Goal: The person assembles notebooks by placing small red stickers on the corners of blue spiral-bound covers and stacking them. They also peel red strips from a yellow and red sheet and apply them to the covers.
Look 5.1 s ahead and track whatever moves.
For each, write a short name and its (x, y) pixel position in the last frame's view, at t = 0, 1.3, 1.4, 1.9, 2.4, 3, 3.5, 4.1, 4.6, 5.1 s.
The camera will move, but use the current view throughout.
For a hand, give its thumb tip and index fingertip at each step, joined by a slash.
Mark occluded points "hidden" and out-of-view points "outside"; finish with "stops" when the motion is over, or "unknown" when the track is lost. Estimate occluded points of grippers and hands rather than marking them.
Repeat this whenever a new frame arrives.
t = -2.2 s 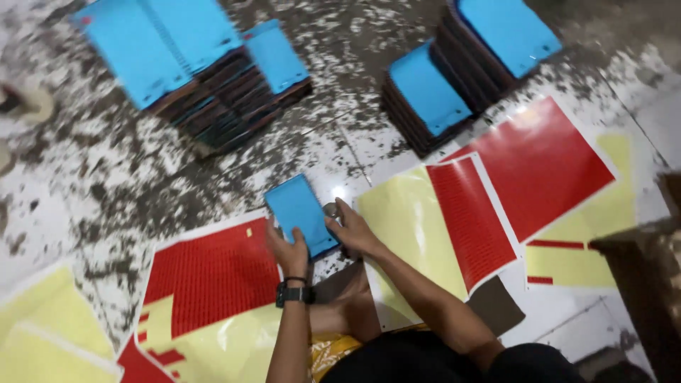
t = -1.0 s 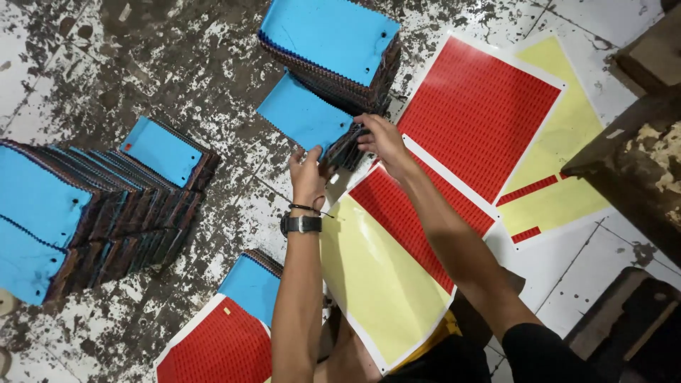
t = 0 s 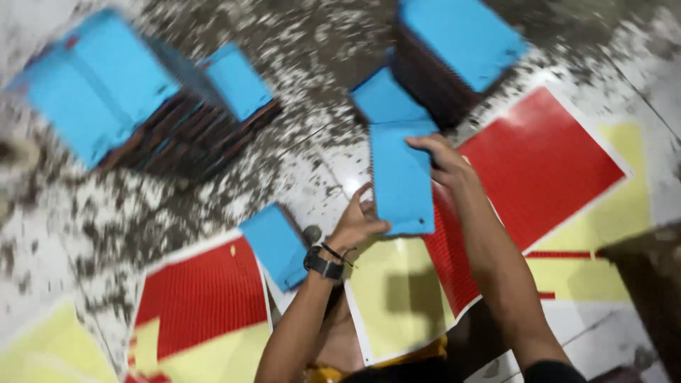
bundle of blue covers: (402, 178) (276, 245) (277, 246) (274, 249) (267, 249) (267, 249) (267, 249) (267, 249) (267, 249) hidden
bundle of blue covers: (385, 99) (385, 99) (385, 99) (385, 99) (385, 99) (389, 113) (390, 126) (374, 179) (285, 258) (268, 249)
left hand: (389, 228)/(370, 186) (258, 300)/(251, 283) (266, 297)/(257, 281) (252, 272)/(252, 261) (311, 226)/(310, 210) (401, 150)/(387, 145) (383, 153)/(376, 160) (369, 222)/(353, 196) (306, 300)/(294, 283) (263, 300)/(258, 286)
right hand: (398, 137)/(403, 135) (255, 209)/(268, 200) (248, 213)/(262, 203) (235, 215)/(260, 196) (376, 143)/(380, 136) (419, 140)/(431, 134) (423, 114)/(403, 135) (374, 134)/(375, 138) (245, 226)/(251, 227) (242, 214)/(253, 212)

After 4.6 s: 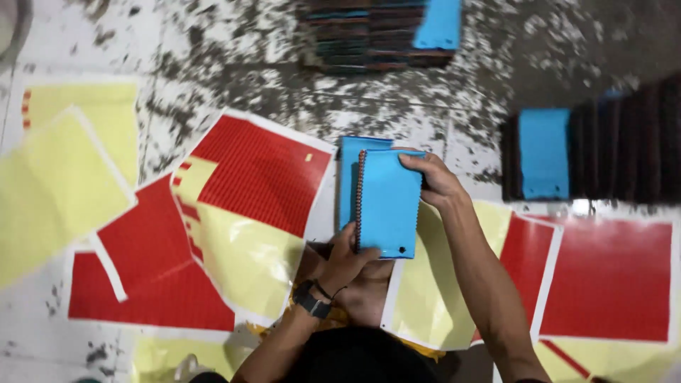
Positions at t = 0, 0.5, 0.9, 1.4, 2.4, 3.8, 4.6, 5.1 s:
bundle of blue covers: (388, 203) (365, 182) (366, 182) (362, 184) (361, 189) (367, 186) stops
bundle of blue covers: (544, 153) (544, 153) (544, 153) (544, 153) (544, 153) (537, 147) (545, 150) (525, 172)
left hand: (378, 250)/(370, 227) (353, 225)/(334, 205) (351, 226)/(339, 208) (349, 227)/(332, 208) (338, 155)/(332, 136) (537, 190)/(512, 169) (542, 182)/(523, 185) (514, 195)/(502, 191)
right hand: (392, 151)/(390, 155) (370, 135)/(374, 140) (371, 136)/(372, 135) (362, 138)/(370, 135) (391, 161)/(395, 141) (543, 189)/(554, 188) (566, 204)/(544, 205) (551, 173)/(528, 177)

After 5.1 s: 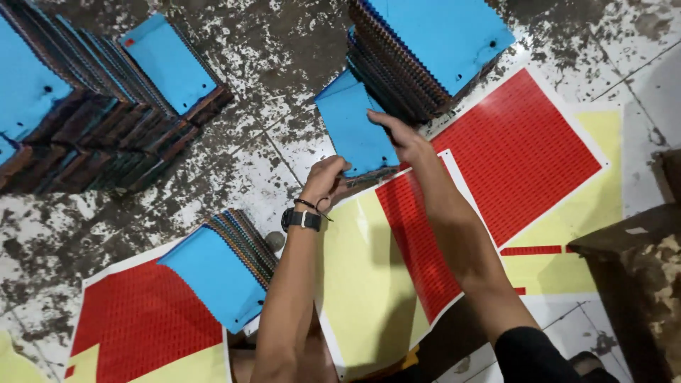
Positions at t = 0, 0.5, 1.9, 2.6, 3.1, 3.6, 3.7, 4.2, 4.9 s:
bundle of blue covers: (356, 128) (333, 184) (202, 277) (204, 279) (193, 288) (200, 282) (203, 281) (213, 273) (207, 283)
left hand: (351, 165)/(347, 164) (326, 233)/(313, 213) (181, 362)/(175, 316) (190, 350)/(181, 305) (123, 296)/(117, 263) (119, 270)/(137, 251) (123, 265)/(144, 250) (135, 254)/(153, 248) (108, 278)/(115, 269)
right hand: (380, 110)/(376, 120) (322, 136)/(327, 136) (200, 219)/(202, 213) (181, 241)/(180, 224) (161, 257)/(169, 220) (150, 257)/(172, 215) (147, 248)/(177, 209) (157, 232)/(181, 212) (143, 241)/(177, 207)

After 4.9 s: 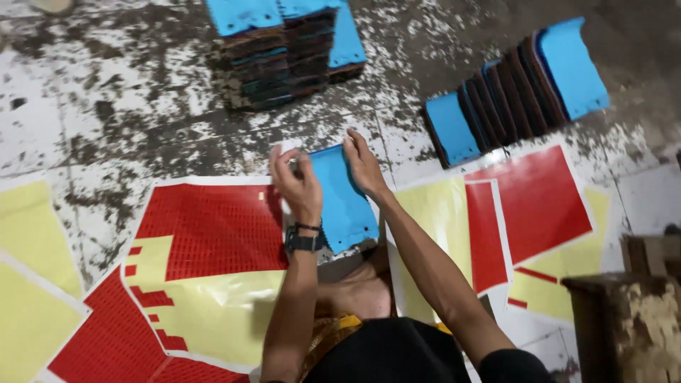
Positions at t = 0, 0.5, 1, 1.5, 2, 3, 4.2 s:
yellow and red sticker sheet: (445, 243) (440, 239) (426, 224) (427, 218) (423, 223) (429, 222) (440, 226)
left hand: (301, 154)/(298, 151) (430, 252)/(418, 223) (394, 255)/(408, 245) (443, 272)/(453, 264) (459, 282)/(455, 251) (467, 279)/(461, 276) (469, 281)/(457, 247)
right hand: (344, 136)/(348, 129) (467, 232)/(476, 225) (445, 251)/(447, 233) (450, 248)/(451, 233) (457, 287)/(466, 281) (456, 290)/(462, 282) (460, 284)/(463, 279)

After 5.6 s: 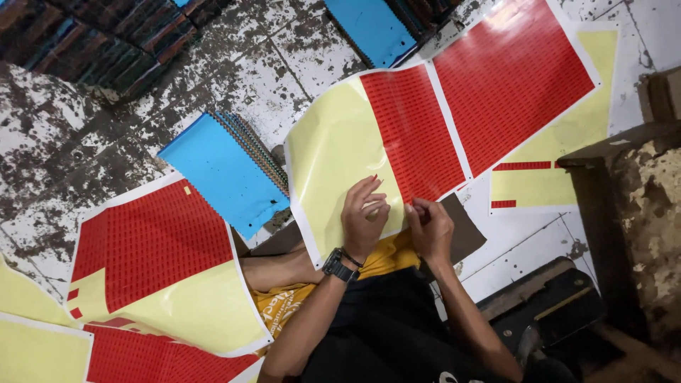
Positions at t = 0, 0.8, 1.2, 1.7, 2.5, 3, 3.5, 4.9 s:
left hand: (388, 204)/(376, 181) (394, 205)/(382, 180) (385, 197)/(376, 176) (361, 193)/(376, 177) (350, 188)/(362, 172) (351, 190)/(365, 174) (268, 185)/(284, 156) (152, 194)/(151, 179)
right hand: (406, 207)/(414, 200) (407, 202)/(416, 194) (406, 208)/(410, 206) (406, 196)/(417, 192) (387, 214)/(400, 200) (408, 190)/(414, 189) (318, 239)/(325, 231) (176, 164)/(170, 157)

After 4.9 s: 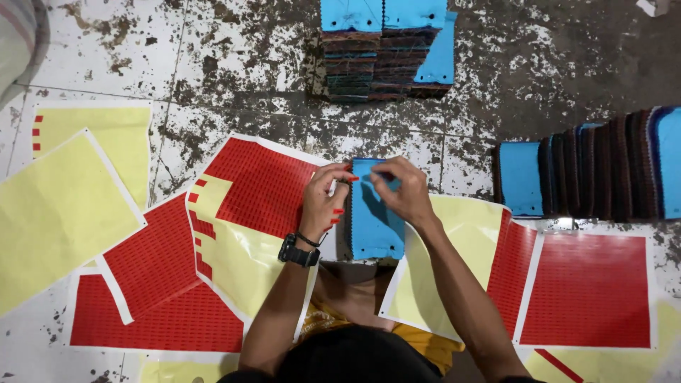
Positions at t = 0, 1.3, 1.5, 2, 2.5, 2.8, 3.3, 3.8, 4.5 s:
left hand: (344, 184)/(353, 175) (360, 169)/(354, 161) (359, 171)/(351, 156) (334, 179)/(335, 157) (340, 183)/(347, 163) (347, 187)/(355, 167) (348, 173)/(351, 158) (361, 170)/(359, 163) (344, 175)/(349, 156)
right hand: (370, 177)/(372, 170) (373, 174)/(375, 163) (374, 165)/(371, 162) (372, 168)/(373, 161) (365, 199)/(366, 190) (364, 181)/(363, 178) (370, 175)/(367, 175) (377, 172)/(376, 156) (368, 180)/(365, 178)

